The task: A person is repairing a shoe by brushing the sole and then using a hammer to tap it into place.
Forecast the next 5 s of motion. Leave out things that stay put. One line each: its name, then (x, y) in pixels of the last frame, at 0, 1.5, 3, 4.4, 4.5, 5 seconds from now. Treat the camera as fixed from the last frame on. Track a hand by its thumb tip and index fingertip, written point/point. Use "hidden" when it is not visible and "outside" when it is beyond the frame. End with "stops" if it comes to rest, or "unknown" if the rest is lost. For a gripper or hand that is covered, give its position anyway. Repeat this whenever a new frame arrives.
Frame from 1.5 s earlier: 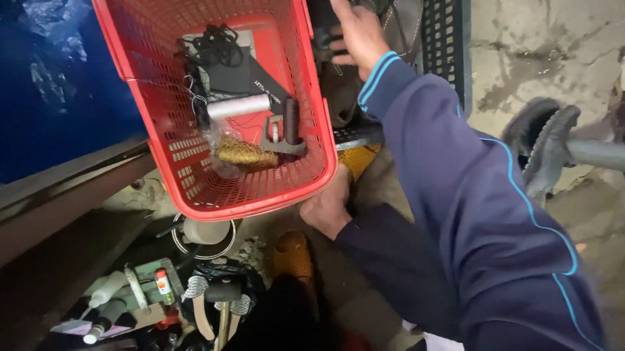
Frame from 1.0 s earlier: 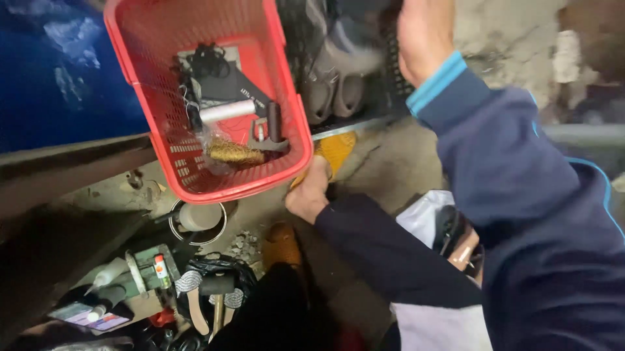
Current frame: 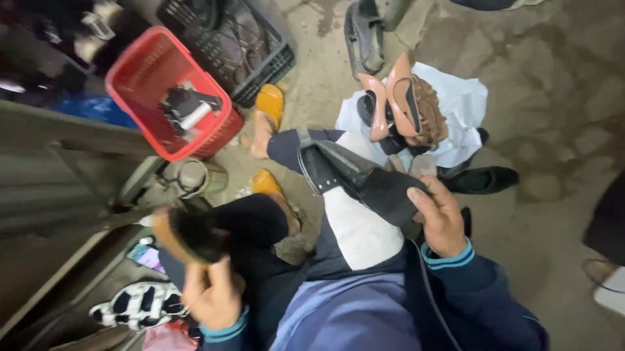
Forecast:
black leather ankle boot: (356, 177) (339, 176) (355, 161) (383, 185) stops
wooden shoe brush: (187, 236) (277, 168) (260, 248) hidden hidden hidden
rubber mallet with wooden handle: (234, 236) (234, 236) (234, 236) (194, 183) (221, 181) (310, 175)
left hand: (219, 256)/(223, 270) (304, 183)/(308, 189) (248, 260)/(249, 268) (221, 215)/(223, 229) (253, 211)/(253, 228) (320, 199)/(319, 219)
right hand: (413, 189)/(404, 190) (361, 210)/(371, 158) (338, 198)/(356, 154) (393, 171)/(382, 156) (393, 167)/(381, 155) (383, 154)/(390, 169)

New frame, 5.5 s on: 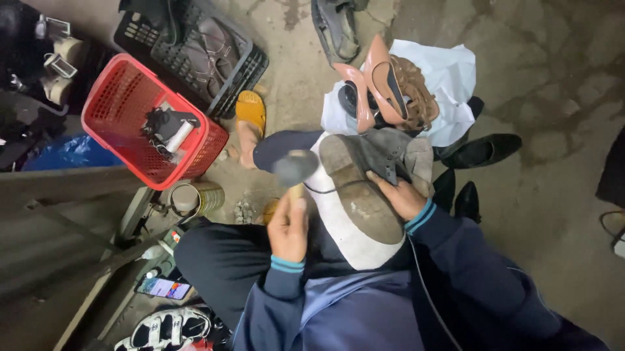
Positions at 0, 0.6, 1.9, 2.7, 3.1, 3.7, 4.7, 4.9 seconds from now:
black leather ankle boot: (369, 180) (363, 181) (355, 169) (359, 168) (369, 134) (373, 139) (370, 159) (367, 160)
rubber mallet with wooden handle: (295, 175) (277, 160) (335, 198) (351, 207) (347, 218) (317, 210) (350, 252) (335, 249)
left hand: (303, 204)/(298, 192) (281, 185)/(286, 173) (331, 226)/(330, 207) (342, 234)/(338, 212) (336, 242)/(337, 221) (316, 235)/(316, 218) (333, 282)/(333, 260) (323, 280)/(333, 264)
right hand: (359, 160)/(372, 169) (357, 166)/(364, 171) (357, 164)/(356, 164) (366, 168)/(363, 161) (380, 158)/(384, 134) (394, 140)/(390, 147) (382, 156)/(412, 148) (363, 151)/(401, 153)

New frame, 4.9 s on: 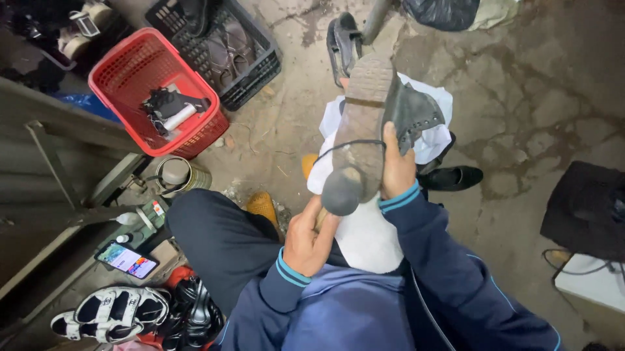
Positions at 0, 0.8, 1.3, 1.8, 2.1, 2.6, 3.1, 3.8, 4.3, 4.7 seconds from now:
black leather ankle boot: (376, 125) (372, 125) (366, 123) (368, 134) (366, 135) (366, 130) (366, 139) (369, 154) (360, 148) (356, 143)
rubber mallet with wooden handle: (340, 195) (350, 172) (310, 176) (308, 165) (304, 150) (326, 151) (334, 154) (295, 144) (294, 118) (291, 110)
left hand: (329, 214)/(340, 202) (338, 185)/(341, 169) (307, 193)/(314, 188) (310, 189)/(311, 191) (306, 168)/(308, 186) (323, 167)/(325, 157) (324, 171)/(327, 158) (295, 162)/(303, 174) (291, 135)/(295, 151) (291, 131)/(298, 139)
right hand: (380, 105)/(401, 131) (376, 145)/(392, 128) (382, 117)/(379, 124) (373, 121)/(378, 139) (375, 122)/(376, 138) (374, 152)/(396, 132) (375, 154)/(383, 130) (383, 184)/(390, 154) (372, 171)/(381, 153) (359, 166)/(374, 145)

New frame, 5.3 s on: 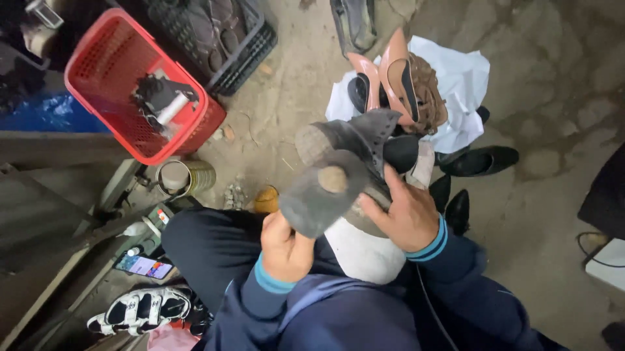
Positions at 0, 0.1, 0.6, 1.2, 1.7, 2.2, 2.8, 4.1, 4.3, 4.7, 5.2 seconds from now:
black leather ankle boot: (359, 156) (363, 161) (359, 151) (357, 160) (354, 160) (350, 180) (355, 138) (387, 143) (384, 151) (378, 151) (373, 153)
rubber mallet with wooden handle: (322, 195) (336, 179) (343, 196) (364, 233) (350, 210) (355, 216) (353, 227) (330, 210) (311, 224) (323, 206) (303, 200)
left hand: (308, 217)/(313, 223) (327, 198)/(324, 202) (326, 217)/(335, 210) (341, 250)/(350, 233) (339, 230)/(340, 205) (348, 235)/(347, 208) (338, 246)/(336, 220) (318, 232)/(320, 215) (305, 239)/(315, 232) (316, 227)/(313, 235) (297, 222)/(308, 222)
right hand: (358, 199)/(382, 163) (356, 198)/(380, 159) (364, 226)/(390, 192) (371, 233)/(393, 198) (369, 225)/(387, 193) (311, 175)/(308, 98) (359, 94)/(389, 70) (392, 103)/(430, 86) (388, 110)/(428, 84) (378, 108)/(417, 77) (368, 110)/(410, 76)

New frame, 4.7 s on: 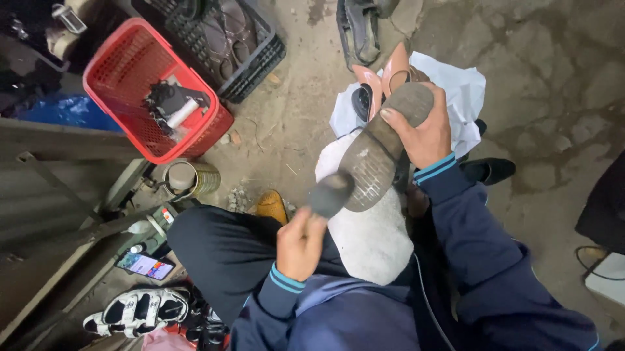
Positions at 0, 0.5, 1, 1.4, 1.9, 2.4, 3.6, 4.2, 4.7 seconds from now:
black leather ankle boot: (383, 146) (377, 149) (369, 153) (366, 160) (359, 165) (357, 174) (355, 182) stops
rubber mallet with wooden handle: (328, 198) (310, 188) (321, 182) (316, 189) (316, 183) (321, 185) stops
left hand: (321, 218)/(318, 226) (305, 209)/(314, 209) (315, 203)/(315, 212) (309, 208)/(314, 212) (312, 201)/(309, 216) (316, 207)/(317, 214) (313, 206)/(316, 213) (312, 206)/(317, 213) (316, 209)/(312, 224)
right hand: (383, 104)/(420, 79) (375, 107)/(414, 78) (365, 109)/(402, 75) (355, 121)/(389, 84) (343, 126)/(371, 90) (345, 130)/(360, 98) (349, 137)/(355, 111) stops

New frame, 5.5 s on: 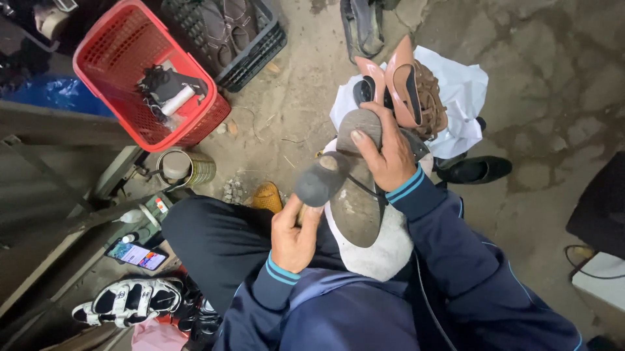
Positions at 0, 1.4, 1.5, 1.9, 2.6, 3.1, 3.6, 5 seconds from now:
rubber mallet with wooden handle: (320, 182) (316, 176) (318, 175) (307, 161) (305, 128) (302, 119) (313, 115) (355, 187)
left hand: (314, 203)/(322, 200) (310, 197)/(317, 206) (312, 196)/(319, 206) (306, 182)/(310, 197) (298, 147)/(311, 158) (297, 141)/(311, 140) (307, 140)/(322, 147) (341, 209)/(341, 209)
right hand: (357, 131)/(363, 106) (344, 172)/(358, 109) (347, 180)/(358, 109) (349, 177)/(355, 107) (347, 177)/(364, 104) (344, 180)/(353, 109) (342, 182)/(350, 109) (370, 129)/(357, 111)

